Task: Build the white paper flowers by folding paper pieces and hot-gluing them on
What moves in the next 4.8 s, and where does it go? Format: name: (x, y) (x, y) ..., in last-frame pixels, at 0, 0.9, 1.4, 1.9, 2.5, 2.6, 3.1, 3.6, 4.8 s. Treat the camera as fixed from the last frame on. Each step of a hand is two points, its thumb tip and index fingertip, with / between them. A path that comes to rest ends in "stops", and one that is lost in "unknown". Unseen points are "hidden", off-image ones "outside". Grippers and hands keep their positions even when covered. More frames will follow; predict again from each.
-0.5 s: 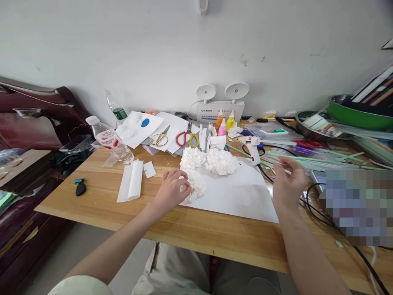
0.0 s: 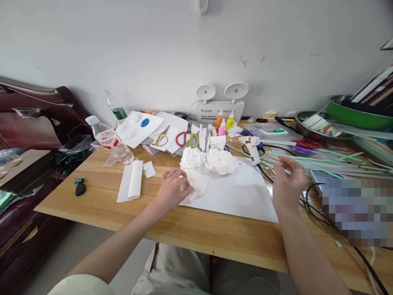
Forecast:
small white paper piece: hidden hidden hidden hidden hidden hidden (203, 127) (215, 162) (211, 173)
left hand: (189, 185)/(188, 189) (193, 168)/(197, 168) (198, 138)/(196, 138) (197, 132)/(194, 128) (198, 135)/(196, 134) (198, 135)/(197, 134) (200, 135)/(200, 131) (212, 168)/(212, 169) (209, 172)/(210, 177)
right hand: (276, 164)/(278, 158) (275, 163)/(276, 157) (275, 162)/(275, 157) (275, 161)/(275, 156) (274, 161)/(275, 156) (275, 161)/(275, 156) (263, 162)/(263, 158) (216, 164)/(218, 171) (216, 176)/(217, 178)

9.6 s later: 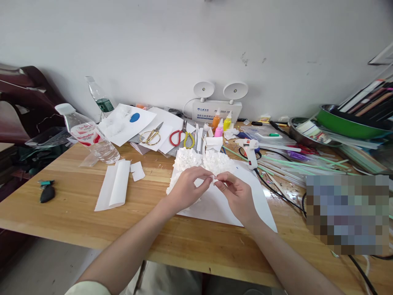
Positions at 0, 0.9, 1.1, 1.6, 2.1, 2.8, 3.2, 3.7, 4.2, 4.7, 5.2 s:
left hand: (211, 178)/(216, 180) (210, 180)/(213, 179) (211, 180)/(213, 179) (212, 178)/(214, 180) (212, 179)/(218, 178) (212, 180)/(219, 174) (213, 179)/(216, 180) (214, 178)/(215, 178) (214, 179)/(219, 177) (213, 178)/(217, 172) (215, 178)/(216, 178)

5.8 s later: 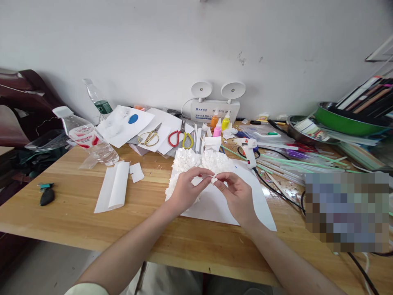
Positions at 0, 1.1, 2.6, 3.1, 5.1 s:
small white paper piece: (214, 179) (213, 178) (216, 177) (208, 174) (205, 170)
left hand: (211, 178)/(214, 175) (213, 177)/(215, 177) (216, 180)/(216, 179) (210, 175)/(208, 173) (205, 172)/(203, 171)
right hand: (216, 181)/(216, 179) (217, 181)/(215, 182) (219, 180)/(219, 178) (243, 155)/(252, 152) unknown

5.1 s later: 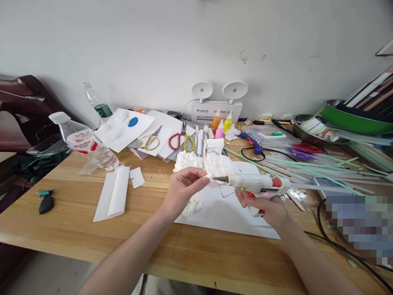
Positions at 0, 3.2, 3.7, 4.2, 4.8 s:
white hot glue gun: hidden (255, 183) (265, 152) (250, 145) (253, 151)
small white paper piece: (209, 177) (209, 176) (202, 171) (197, 166) (181, 195)
left hand: (208, 179)/(207, 178) (207, 179)/(205, 177) (201, 175)/(200, 173) (197, 171)/(195, 169) (180, 196)/(184, 194)

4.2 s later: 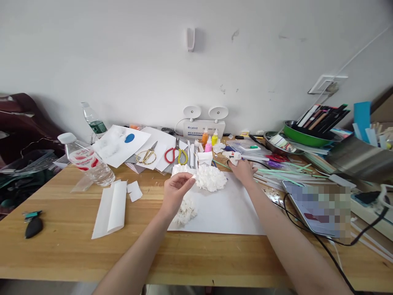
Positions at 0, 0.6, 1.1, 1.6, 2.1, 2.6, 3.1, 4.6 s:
small white paper piece: (194, 176) (182, 201) (181, 211) (182, 211) (184, 210) (182, 211) (182, 211) (183, 214)
left hand: (194, 180)/(192, 179) (182, 202)/(184, 200) (179, 210)/(184, 213) (179, 210)/(181, 212) (183, 209)/(183, 212) (178, 209)/(181, 209) (179, 210)/(181, 212) (183, 214)/(178, 216)
right hand: (230, 162)/(236, 162) (257, 180)/(262, 170) (256, 178)/(260, 169) stops

